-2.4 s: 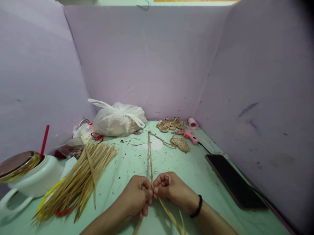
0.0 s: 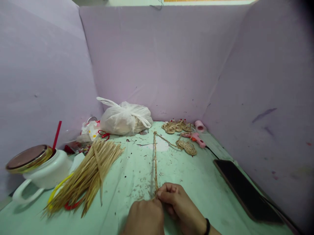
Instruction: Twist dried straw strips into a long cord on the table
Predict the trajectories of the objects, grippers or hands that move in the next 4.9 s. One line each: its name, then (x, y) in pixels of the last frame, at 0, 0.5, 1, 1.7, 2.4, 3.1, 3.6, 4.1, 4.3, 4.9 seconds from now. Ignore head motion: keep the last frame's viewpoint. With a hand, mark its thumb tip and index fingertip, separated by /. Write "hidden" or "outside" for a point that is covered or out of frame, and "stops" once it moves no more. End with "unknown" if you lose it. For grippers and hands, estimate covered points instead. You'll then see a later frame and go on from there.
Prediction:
braided straw cord: (156, 170) (157, 170) (158, 174) (158, 173) (157, 173) stops
right hand: (157, 195)/(160, 197) (161, 199)/(161, 195) (165, 203)/(164, 210) (164, 190)/(164, 191) (157, 199)/(162, 202) (158, 204)/(161, 199) (164, 211)/(162, 220) (163, 193)/(167, 201) (156, 198)/(160, 199) (156, 204)/(162, 205)

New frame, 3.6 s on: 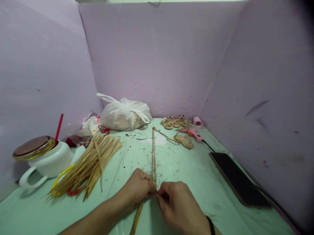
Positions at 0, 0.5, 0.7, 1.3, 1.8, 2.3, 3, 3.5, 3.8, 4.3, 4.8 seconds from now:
left hand: (153, 190)/(152, 192) (153, 189)/(153, 190) (151, 191)/(151, 192) (154, 207)/(152, 213) (157, 185)/(156, 192) (153, 195)/(151, 200) (153, 194)/(151, 196) (147, 196)/(147, 200) (150, 204)/(149, 214) (150, 185)/(149, 190) (154, 188)/(150, 200)
right hand: (159, 195)/(158, 203) (159, 178)/(162, 186) (152, 182)/(156, 184) (153, 189)/(158, 190) (154, 191)/(157, 188) (161, 194)/(160, 198) (158, 178)/(162, 185) (157, 194)/(158, 196) (156, 195)/(156, 195) (150, 192)/(154, 194) (149, 191)/(153, 191)

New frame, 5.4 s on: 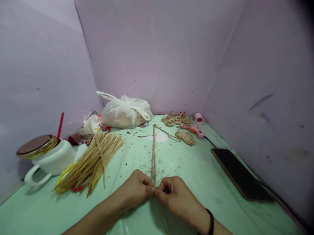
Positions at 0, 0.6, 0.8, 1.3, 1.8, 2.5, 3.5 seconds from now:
left hand: (154, 194)/(150, 196) (152, 194)/(151, 197) (156, 193)/(151, 197) (149, 192)/(146, 199) (156, 211)/(153, 217) (157, 195)/(152, 201) (150, 198)/(149, 201)
right hand: (157, 193)/(160, 200) (154, 193)/(160, 201) (152, 184)/(155, 187) (153, 189)/(155, 195) (151, 190)/(152, 193) (154, 192)/(153, 199) (155, 215)/(159, 223)

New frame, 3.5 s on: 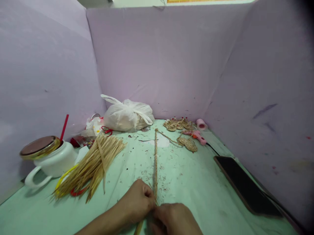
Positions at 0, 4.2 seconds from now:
braided straw cord: (156, 170) (137, 126)
right hand: (157, 225)/(160, 234) (143, 136)/(144, 133)

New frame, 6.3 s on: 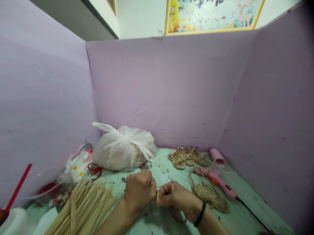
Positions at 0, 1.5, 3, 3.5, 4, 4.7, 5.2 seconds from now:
braided straw cord: (158, 196) (159, 170) (159, 170) (159, 171) (160, 171) (170, 175) (166, 172)
left hand: (148, 178)/(148, 182) (156, 179)/(155, 180) (158, 180)/(157, 179) (157, 180)/(156, 180) (157, 179)/(156, 180) (156, 177)/(152, 176) (161, 179)/(156, 176)
right hand: (157, 200)/(162, 202) (164, 172)/(161, 171) (161, 167)/(158, 165) (165, 174)/(159, 173) (164, 175)/(163, 172) (190, 183)/(193, 189) (175, 161)/(169, 156)

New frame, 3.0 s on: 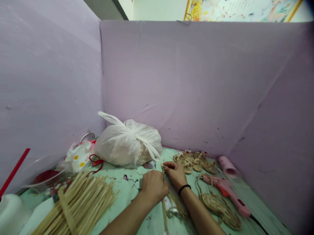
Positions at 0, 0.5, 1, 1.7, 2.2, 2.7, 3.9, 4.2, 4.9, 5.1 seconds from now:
braided straw cord: (164, 171) (163, 172) (165, 172) (177, 178) (173, 175) (167, 174) stops
left hand: (163, 182)/(160, 181) (161, 182)/(160, 181) (162, 181)/(160, 182) (161, 179)/(157, 177) (167, 181)/(161, 178) (165, 180)/(160, 177) (161, 184)/(160, 185) (164, 188)/(163, 189) (166, 180)/(165, 183) (166, 182)/(163, 184)
right hand: (165, 167)/(162, 165) (171, 176)/(164, 175) (170, 177)/(168, 174) (199, 191)/(202, 198) (186, 165)/(178, 158) (167, 182)/(167, 182) (166, 182)/(170, 184) (167, 183)/(168, 184) (165, 181)/(168, 185) (168, 184)/(167, 186)

